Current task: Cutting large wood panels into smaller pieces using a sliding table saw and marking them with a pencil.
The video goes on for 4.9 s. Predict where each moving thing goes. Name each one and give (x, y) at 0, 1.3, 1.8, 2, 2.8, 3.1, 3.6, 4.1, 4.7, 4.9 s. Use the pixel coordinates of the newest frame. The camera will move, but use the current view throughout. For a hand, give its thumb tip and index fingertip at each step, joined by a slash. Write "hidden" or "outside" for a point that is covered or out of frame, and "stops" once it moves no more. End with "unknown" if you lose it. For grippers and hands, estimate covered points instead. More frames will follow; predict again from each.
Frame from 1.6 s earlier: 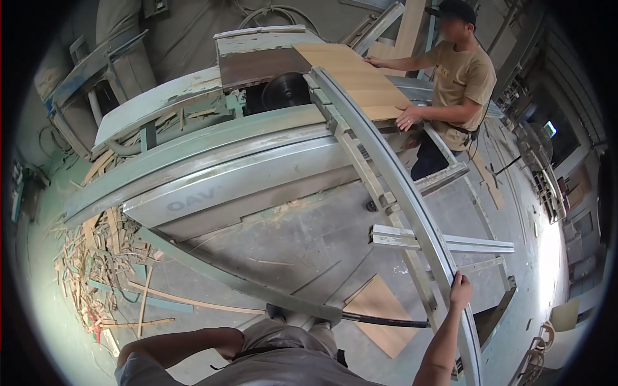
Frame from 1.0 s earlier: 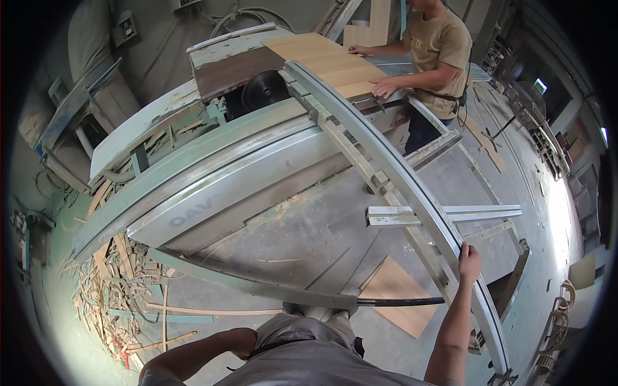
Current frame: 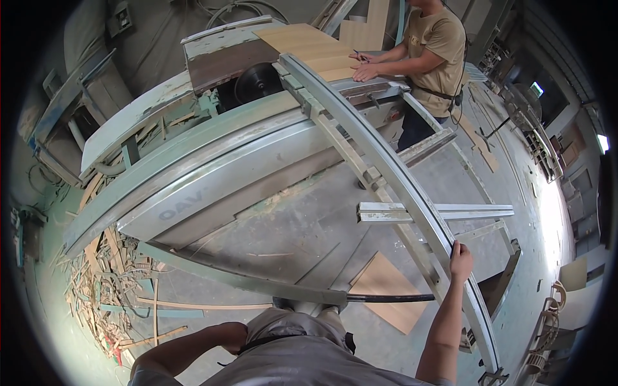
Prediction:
left hand: (242, 352)/(238, 345) (242, 346)/(247, 342) (252, 340)/(251, 335) (246, 343)/(248, 337) (247, 345)/(251, 340) (250, 341)/(251, 337) (250, 342)/(250, 337) (252, 349)/(248, 337) (250, 345)/(247, 338) (250, 345)/(248, 338)

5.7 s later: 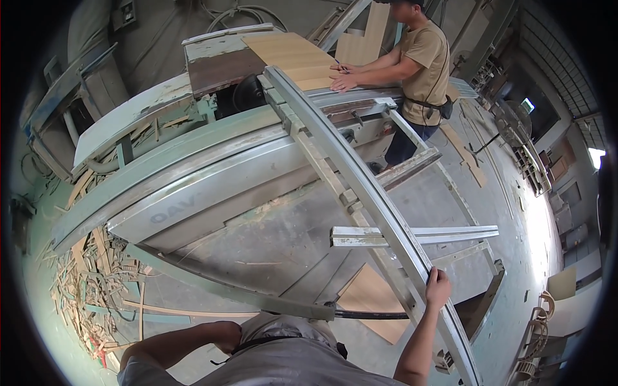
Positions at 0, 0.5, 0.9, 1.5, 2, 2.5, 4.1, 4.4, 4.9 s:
left hand: (235, 356)/(229, 344) (234, 353)/(229, 345) (230, 352)/(230, 346) (230, 354)/(230, 349) (234, 352)/(230, 344) (235, 352)/(231, 344) (233, 354)/(229, 345) (233, 355)/(231, 347) (238, 368)/(237, 363)

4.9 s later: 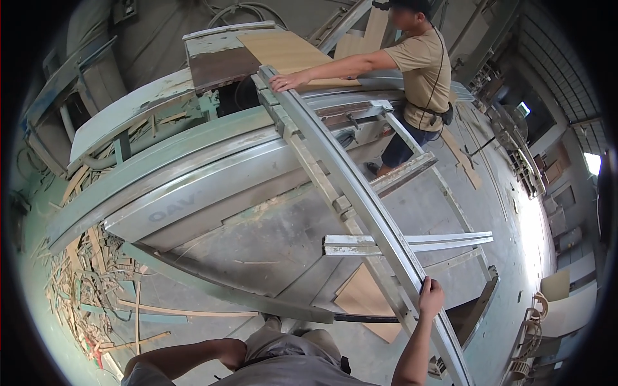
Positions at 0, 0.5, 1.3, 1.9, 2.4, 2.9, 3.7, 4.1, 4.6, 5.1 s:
sliding saw carriage with long aluminium crosscut fence: (361, 194) (354, 186) (350, 185) (359, 150) (370, 190) (359, 198) (358, 208) (370, 216) (377, 230) (372, 234)
left hand: (237, 367)/(235, 362) outside/(251, 380) outside outside outside outside (182, 385)/(180, 379) (152, 364)/(158, 357) (127, 331)/(126, 324) (128, 331)/(130, 324)
right hand: (430, 278)/(429, 283) (429, 283)/(430, 281) (423, 286)/(429, 280) (434, 279)/(436, 277) (429, 296)/(431, 294) (426, 303)/(431, 298) (389, 256)/(402, 245) (338, 210)/(362, 196) (336, 215)/(363, 199) (331, 219)/(359, 200)

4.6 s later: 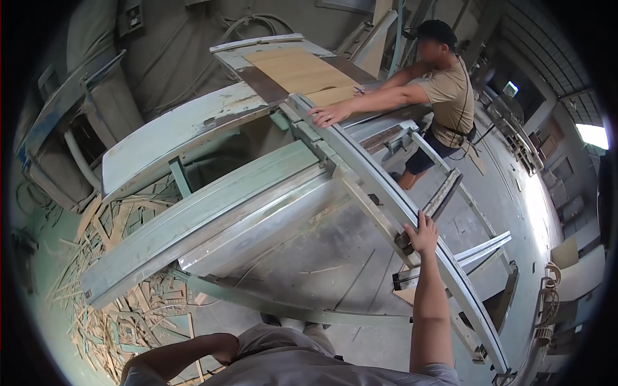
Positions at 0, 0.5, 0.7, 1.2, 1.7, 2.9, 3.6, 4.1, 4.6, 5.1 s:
left hand: (231, 362)/(228, 356) (232, 362)/(231, 355) (233, 362)/(229, 354) (234, 361)/(231, 354) (235, 361)/(232, 354) (233, 361)/(230, 355) (232, 351)/(230, 347) (222, 349)/(220, 345) (214, 353)/(213, 348) (212, 351)/(210, 347)
right hand: (407, 226)/(423, 212) (406, 230)/(422, 213) (407, 231)/(423, 214) (407, 233)/(423, 216) (407, 235)/(424, 218) (404, 228)/(421, 213) (330, 329)/(333, 326) (329, 331)/(329, 331) (318, 342)/(319, 342) (313, 335)/(313, 334)

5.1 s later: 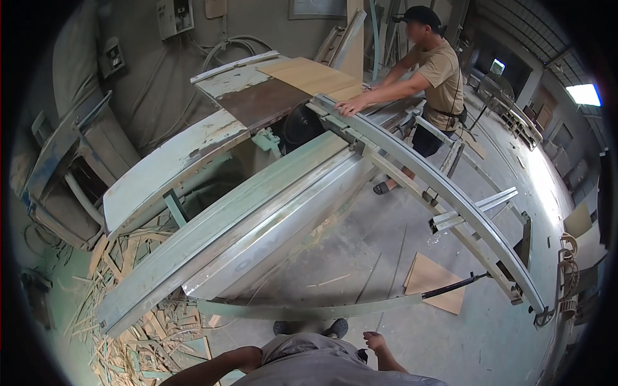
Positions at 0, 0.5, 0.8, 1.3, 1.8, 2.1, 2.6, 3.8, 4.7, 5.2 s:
left hand: (258, 369)/(255, 365) (257, 368)/(255, 364) (255, 366)/(251, 363) (254, 364)/(254, 361) (275, 360)/(275, 357) (294, 357)/(291, 357) (307, 370)/(302, 368) (328, 370)/(322, 366) stops
right hand: (363, 334)/(363, 333) (363, 336)/(363, 337) (365, 336)/(365, 337) (365, 344)/(364, 345) (379, 333)/(378, 334) (391, 320)/(389, 322) (448, 220)/(448, 214) (461, 214)/(472, 205) (462, 214)/(473, 205) unknown

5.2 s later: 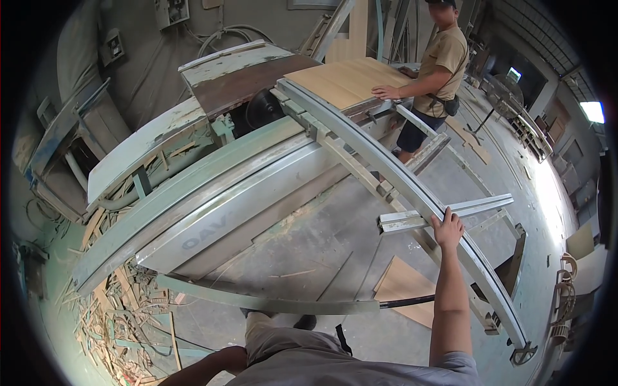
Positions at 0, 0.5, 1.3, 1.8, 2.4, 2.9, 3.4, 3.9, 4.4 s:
left hand: (245, 370)/(243, 365) (245, 370)/(245, 364) (244, 370)/(243, 364) (245, 371)/(244, 365) (245, 371)/(244, 366) (244, 369)/(245, 364) (244, 370)/(244, 364) (246, 324)/(243, 321) (249, 320)/(246, 319)

